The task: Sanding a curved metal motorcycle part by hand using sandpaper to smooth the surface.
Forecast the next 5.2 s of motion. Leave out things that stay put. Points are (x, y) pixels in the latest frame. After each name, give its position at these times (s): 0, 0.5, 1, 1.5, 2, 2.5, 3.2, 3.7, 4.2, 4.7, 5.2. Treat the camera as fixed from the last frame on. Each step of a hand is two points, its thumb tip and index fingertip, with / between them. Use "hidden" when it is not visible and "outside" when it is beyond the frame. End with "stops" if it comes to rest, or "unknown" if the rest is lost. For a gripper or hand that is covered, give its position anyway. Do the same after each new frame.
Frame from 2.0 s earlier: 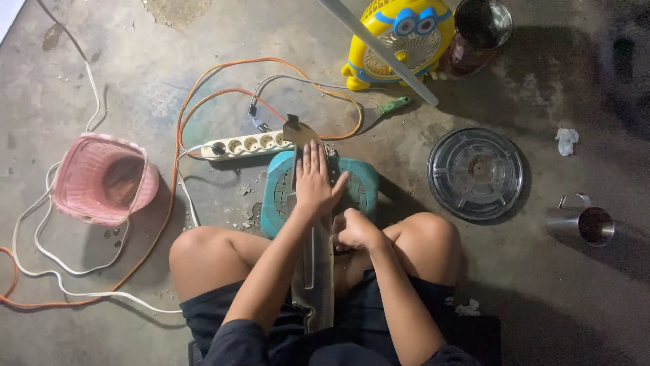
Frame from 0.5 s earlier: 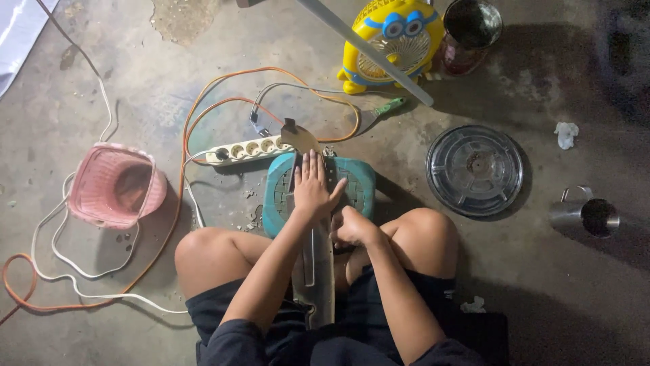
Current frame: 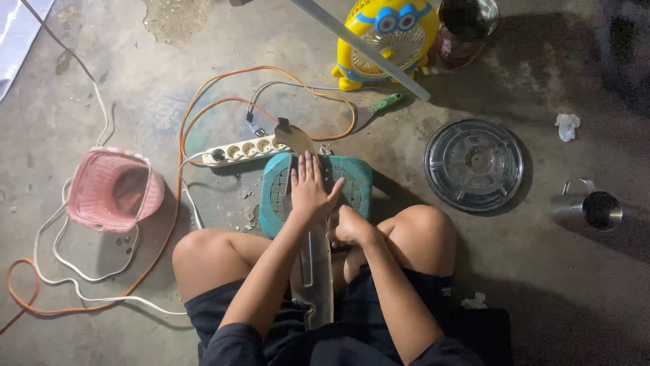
long curved metal chain guard: (313, 231) (312, 232) (313, 234) (314, 233) (310, 227) (308, 221) (313, 216) (313, 222) (311, 225) (309, 222) (306, 219)
dark folded sandpaper: (302, 166) (302, 167) (301, 167) (300, 165) (292, 153) (287, 145) (299, 204) (299, 207) (297, 211) stops
left hand: (345, 181)/(314, 157) (345, 185)/(314, 159) (341, 184)/(312, 158) (343, 180)/(312, 156) (332, 160)/(304, 142) (331, 147)/(299, 131) (339, 226)/(322, 195) (344, 230)/(321, 197) (343, 237)/(319, 202) (342, 235)/(319, 202) (327, 231)/(317, 202)
right hand: (329, 235)/(331, 235) (331, 237)/(331, 235) (331, 238)/(331, 234) (330, 238)/(333, 234) (328, 239)/(328, 233) (330, 238)/(327, 234) (344, 230)/(341, 222) (462, 232)/(442, 222) (453, 233)/(462, 245) (423, 211)/(421, 218) (329, 205)/(327, 200)

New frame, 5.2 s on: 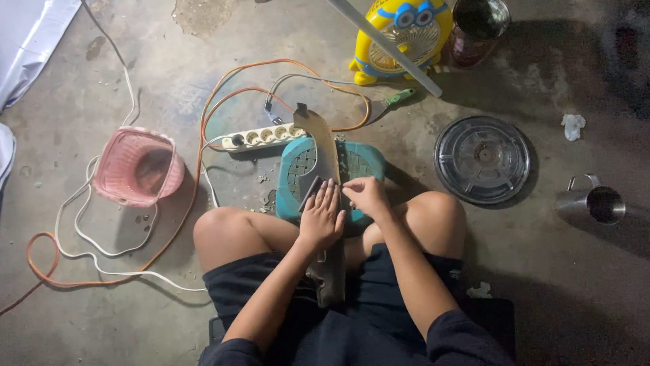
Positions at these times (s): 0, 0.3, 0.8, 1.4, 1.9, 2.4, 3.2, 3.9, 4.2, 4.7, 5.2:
dark folded sandpaper: (314, 192) (314, 190) (314, 144) (315, 145) (313, 154) (319, 156) (316, 131) (310, 128) (306, 120) (307, 124) (311, 132)
left hand: (345, 214)/(336, 186) (345, 214)/(338, 186) (339, 157)/(331, 134) (345, 161)/(331, 137) (341, 171)/(331, 147) (329, 174)/(334, 159) (328, 141)/(322, 118) (323, 133)/(322, 124) (322, 127)/(315, 116) (320, 133)/(315, 120) (326, 145)/(324, 128)

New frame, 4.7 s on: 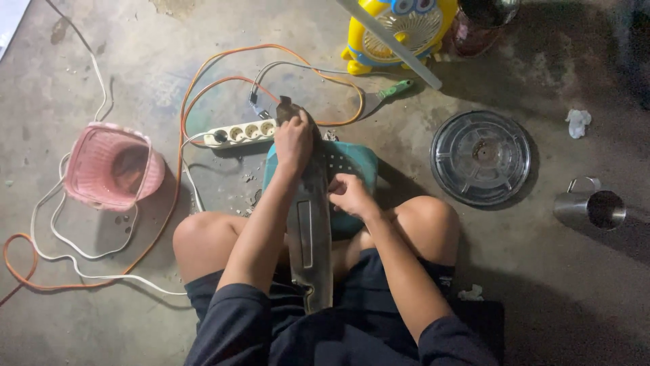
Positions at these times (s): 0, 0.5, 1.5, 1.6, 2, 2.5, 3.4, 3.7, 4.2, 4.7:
left hand: (309, 126)/(303, 112) (315, 139)/(313, 121) (306, 135)/(306, 114) (301, 130)/(299, 108) (310, 140)/(311, 119) (302, 130)/(296, 109) (304, 127)/(298, 108) (305, 127)/(298, 106) (310, 138)/(310, 116) (312, 132)/(310, 112)

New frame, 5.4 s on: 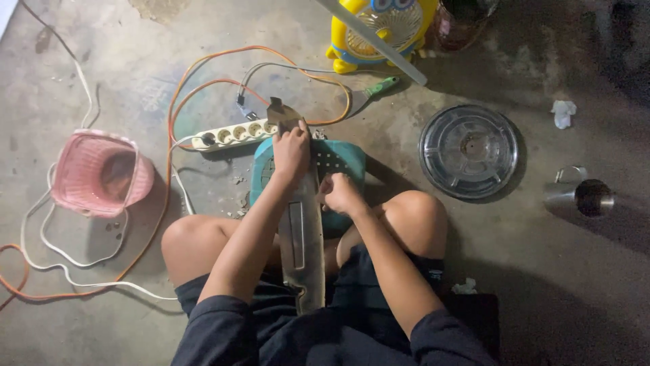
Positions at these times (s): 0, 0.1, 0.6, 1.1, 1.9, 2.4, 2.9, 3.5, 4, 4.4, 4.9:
long curved metal chain guard: (303, 203) (304, 203) (303, 202) (303, 203) (304, 203) (308, 208) (310, 209) (325, 256) (333, 236) (331, 225) (323, 225)
dark folded sandpaper: (290, 127) (287, 123) (292, 125) (291, 130) (300, 151) (302, 193) (304, 195) (316, 219) (321, 212) (314, 191) (298, 140)
left hand: (299, 144)/(302, 121) (296, 139)/(298, 118) (304, 141)/(303, 120) (300, 145)/(301, 123) (304, 169)/(312, 148) (315, 214)/(319, 190) (316, 214)/(320, 193) (327, 234)/(331, 222) (341, 229)/(343, 214) (333, 208)/(330, 183) (315, 161)/(309, 134)
right hand: (323, 199)/(322, 195) (323, 198)/(323, 194) (322, 197)/(322, 193) (323, 197)/(325, 193) (328, 194)/(323, 193) (325, 195)/(327, 194) (334, 235)/(335, 224) (356, 261)/(344, 262) (361, 241)/(358, 240) (357, 227)/(353, 229) (348, 234)/(349, 239)

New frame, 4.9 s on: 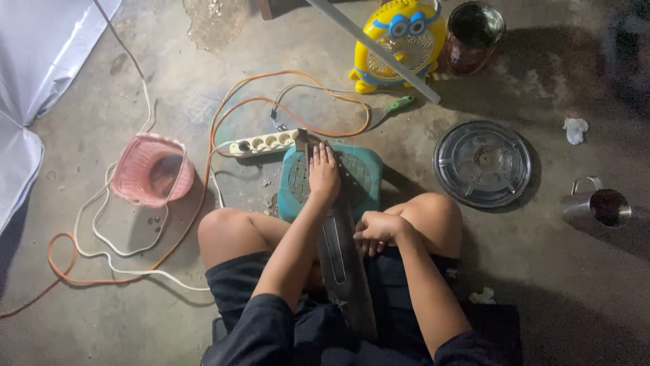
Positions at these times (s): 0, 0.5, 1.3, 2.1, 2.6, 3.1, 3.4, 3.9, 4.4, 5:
dark folded sandpaper: (316, 153) (311, 150) (316, 167) (314, 158) (316, 165) (314, 157) (315, 160) (317, 161) (322, 171) (318, 162)
left hand: (330, 172)/(326, 148) (329, 166)/(318, 145) (331, 189)/(329, 164) (329, 179)/(325, 153) (327, 189)/(330, 163) (326, 179)/(326, 153) (327, 181)/(327, 157) (330, 185)/(331, 159) (333, 197)/(337, 171) (332, 184)/(331, 160)
right hand: (358, 239)/(360, 245) (356, 239)/(358, 245) (347, 191)/(350, 195) (348, 196)/(344, 197) stops

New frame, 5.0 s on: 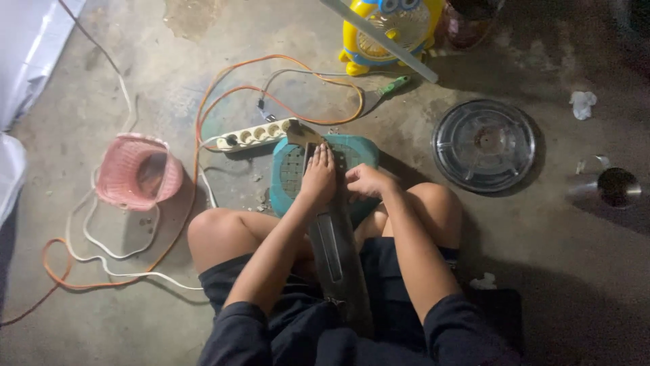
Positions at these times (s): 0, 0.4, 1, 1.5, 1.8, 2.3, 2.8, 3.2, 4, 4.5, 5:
dark folded sandpaper: (315, 153) (316, 153) (318, 158) (317, 153) (323, 176) (323, 193) (314, 149) (304, 143) (306, 145) (312, 152) (318, 154)
left hand: (330, 176)/(328, 150) (329, 178)/(329, 150) (333, 184)/(333, 155) (335, 175)/(330, 150) (335, 205)/(339, 176) (341, 221)/(344, 195) (332, 169)/(328, 144) (323, 163)/(318, 139) (329, 165)/(320, 143) (350, 172)/(329, 148) (354, 177)/(331, 151)

